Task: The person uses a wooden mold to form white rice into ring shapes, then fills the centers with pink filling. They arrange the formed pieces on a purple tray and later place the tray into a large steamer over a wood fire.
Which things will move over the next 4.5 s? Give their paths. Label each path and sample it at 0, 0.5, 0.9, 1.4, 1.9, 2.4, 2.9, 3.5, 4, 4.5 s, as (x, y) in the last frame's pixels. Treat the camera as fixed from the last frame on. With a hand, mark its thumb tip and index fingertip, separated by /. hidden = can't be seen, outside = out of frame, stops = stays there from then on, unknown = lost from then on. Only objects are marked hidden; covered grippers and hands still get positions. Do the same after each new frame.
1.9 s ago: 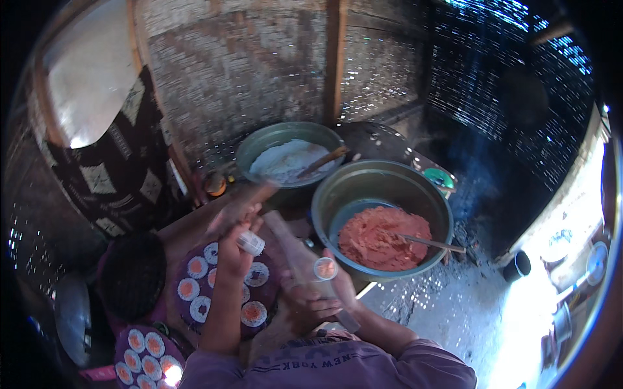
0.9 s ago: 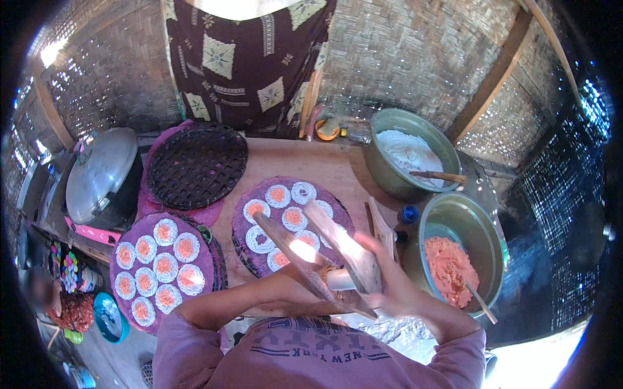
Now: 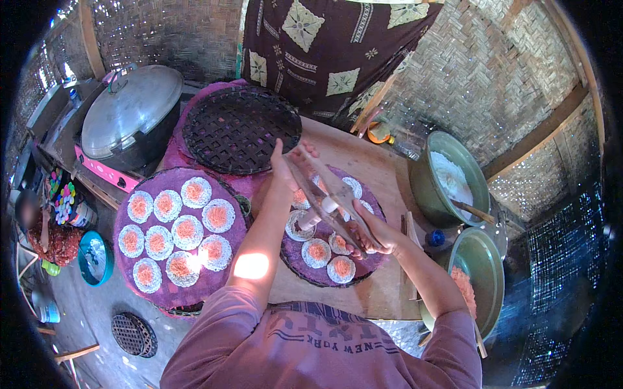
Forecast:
wooden press handle with tube mold: (319, 207) (308, 206) (309, 198) (355, 167) (354, 178) (360, 174) (366, 203) (378, 200) (374, 229) (374, 213)
wooden press handle with plunger: (336, 192) (319, 191) (319, 183) (365, 152) (364, 168) (372, 165) (377, 194) (391, 190) (385, 221) (386, 206)
left hand: (277, 138)/(305, 145) (255, 150)/(280, 154) (262, 126)/(286, 137) (313, 110)/(329, 116) (316, 127)/(332, 133) (328, 110)/(342, 123) (334, 144)/(350, 154) (353, 130)/(364, 146) (345, 169)/(360, 181) (350, 139)/(369, 154)
right hand: (360, 201)/(339, 232) (339, 201)/(340, 235) (344, 198)/(334, 228) (385, 157)/(377, 185) (382, 169)/(386, 200) (390, 171)/(384, 202) (395, 198)/(398, 228) (410, 201)/(399, 232) (405, 228)/(407, 259) (402, 220)/(395, 244)

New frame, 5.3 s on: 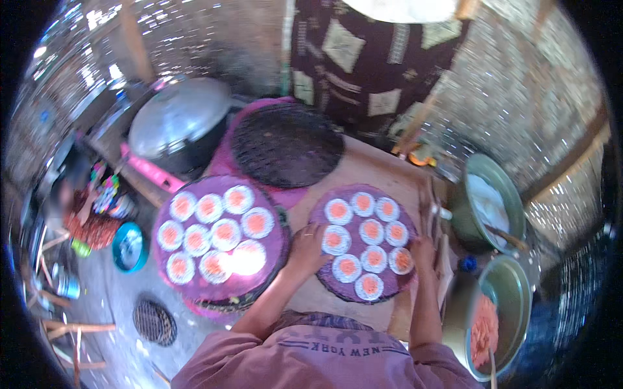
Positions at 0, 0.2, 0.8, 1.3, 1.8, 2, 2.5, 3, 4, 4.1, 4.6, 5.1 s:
purple tray of rice cakes: (365, 243) (366, 239) (363, 238) (363, 238) (363, 238) (363, 238) (363, 238) (363, 238) (363, 238) (363, 238) (364, 240) (353, 226)
small blue cup: (468, 263) (468, 263) (468, 263) (424, 264) (333, 258) (276, 258) (205, 177) (195, 181) stops
small blue cup: hidden hidden hidden hidden hidden (272, 263) (187, 293) (259, 228) (269, 240) stops
small blue cup: hidden hidden hidden hidden hidden (275, 264) (192, 292) (197, 287) stops
left hand: (330, 254)/(325, 224) (324, 256)/(314, 229) (318, 307)/(320, 292) (340, 295)/(347, 282) (324, 261)/(321, 239) (268, 261)/(269, 245) (211, 293)/(181, 295) (215, 293)/(188, 293) (276, 290)/(250, 273) (318, 282)/(304, 260) (311, 252)/(300, 240) (285, 257)/(273, 236)
right hand: (414, 240)/(416, 241) (419, 244)/(422, 240) (420, 228)/(424, 221) (454, 252)/(463, 251) (333, 275)/(325, 245) (279, 247)/(270, 239) (214, 167)/(216, 164) (265, 214)/(263, 211) (422, 220)/(422, 217) (434, 225)/(434, 223) (414, 232)/(415, 233) (425, 206)/(420, 200)

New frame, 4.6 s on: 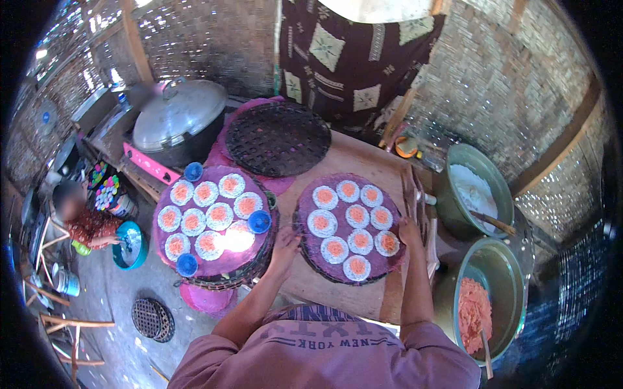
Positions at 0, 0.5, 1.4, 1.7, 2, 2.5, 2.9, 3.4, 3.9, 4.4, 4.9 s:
purple tray of rice cakes: (350, 229) (336, 209) (213, 213) (216, 217) stops
dark carrying cord: hidden hidden (260, 285) (260, 285) (260, 285) (268, 289) (278, 283) (348, 258) (346, 255) (350, 257) (353, 265)
left hand: (299, 239)/(290, 228) (272, 237)/(261, 219) (172, 254)/(163, 244) (158, 278)/(150, 274) (164, 299)/(167, 294) (167, 235)/(175, 238) (142, 211)/(147, 213) (118, 117)/(123, 111) (136, 92)/(141, 83) (145, 100)/(149, 89) (180, 117)/(181, 102)
right hand: (401, 223)/(403, 224) (407, 194)/(402, 188) (269, 171)/(268, 169) (292, 202)/(287, 211) (269, 303)/(268, 307) (265, 294)/(264, 296) (295, 290)/(290, 298) (353, 266)/(347, 268) (355, 263)/(348, 264) (357, 266)/(350, 268) (357, 272)/(354, 270)

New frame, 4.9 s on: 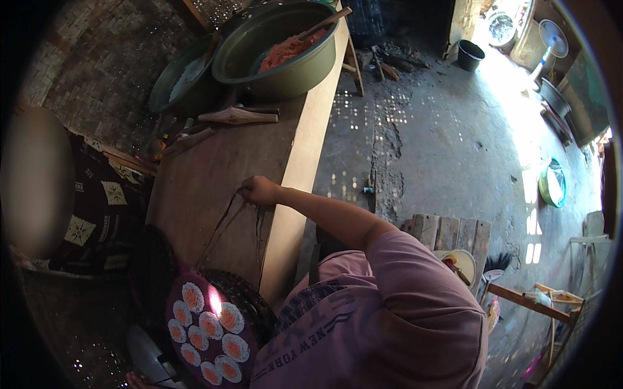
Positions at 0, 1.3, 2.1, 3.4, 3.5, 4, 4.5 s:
purple tray of rice cakes: (209, 331) (209, 331) (209, 331) (206, 337) (200, 340) hidden hidden
purple tray of rice cakes on woven stack: hidden hidden hidden (250, 388) outside outside (285, 386)
dark carrying cord: (236, 197) (234, 223) (248, 205) (125, 254) (114, 242) hidden hidden
left hand: (137, 362)/(129, 362) (153, 332)/(140, 332) outside (144, 385)/(136, 372) (135, 388)/(123, 372) unknown
right hand: (240, 192)/(243, 195) (245, 213)/(241, 209) (257, 196)/(255, 194) (120, 284)/(119, 265) (102, 289)/(97, 263) unknown

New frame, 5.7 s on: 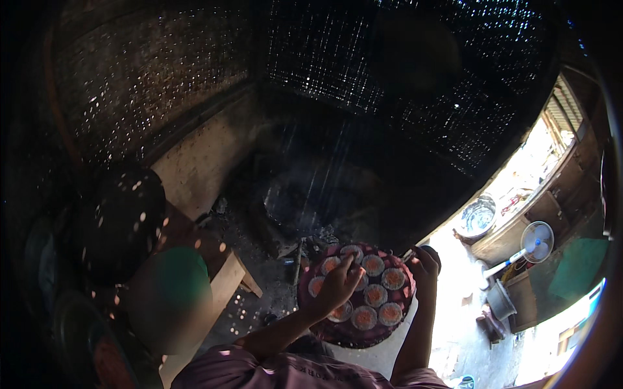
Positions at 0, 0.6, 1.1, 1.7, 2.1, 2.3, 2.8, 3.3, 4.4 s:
purple tray of rice cakes: (356, 294) (316, 184) (307, 193) (302, 191) (302, 191) (302, 191) (302, 191) hidden hidden
large dark domed lid: (117, 219) (117, 219) (117, 219) (117, 219) (117, 219) (117, 219) (132, 226) (167, 154) (311, 205)
left hand: (359, 273)/(353, 256) (299, 190)/(297, 184) (288, 195)/(287, 191) (319, 252)/(313, 248) (284, 328)/(276, 329) (281, 344)/(276, 345) (233, 349)/(231, 349) (272, 357)/(269, 357) (354, 347)/(350, 350)
right hand: (412, 260)/(412, 251) (344, 175)/(341, 176) (326, 185)/(325, 185) (308, 229)/(307, 229) (208, 184)/(205, 180) (114, 184)/(116, 183) (97, 194)/(97, 195) (177, 100)/(174, 100) (313, 185)/(312, 185)

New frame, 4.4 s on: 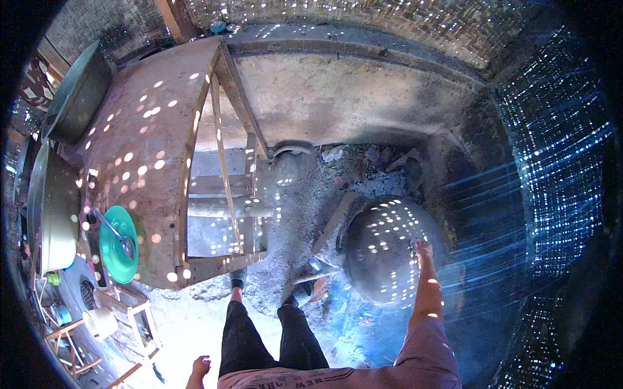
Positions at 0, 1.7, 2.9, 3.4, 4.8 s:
thin firewood stick: (316, 275) (316, 275) (316, 275) (316, 275) (339, 278)
left hand: (209, 360)/(209, 356) (211, 370)/(211, 367) (206, 367)/(203, 364) (251, 345)/(253, 344) (327, 281)/(324, 270)
right hand: (415, 243)/(416, 241) (409, 242)/(405, 250) (264, 388)/(265, 388) (278, 353)/(284, 349) (358, 300)/(371, 297)

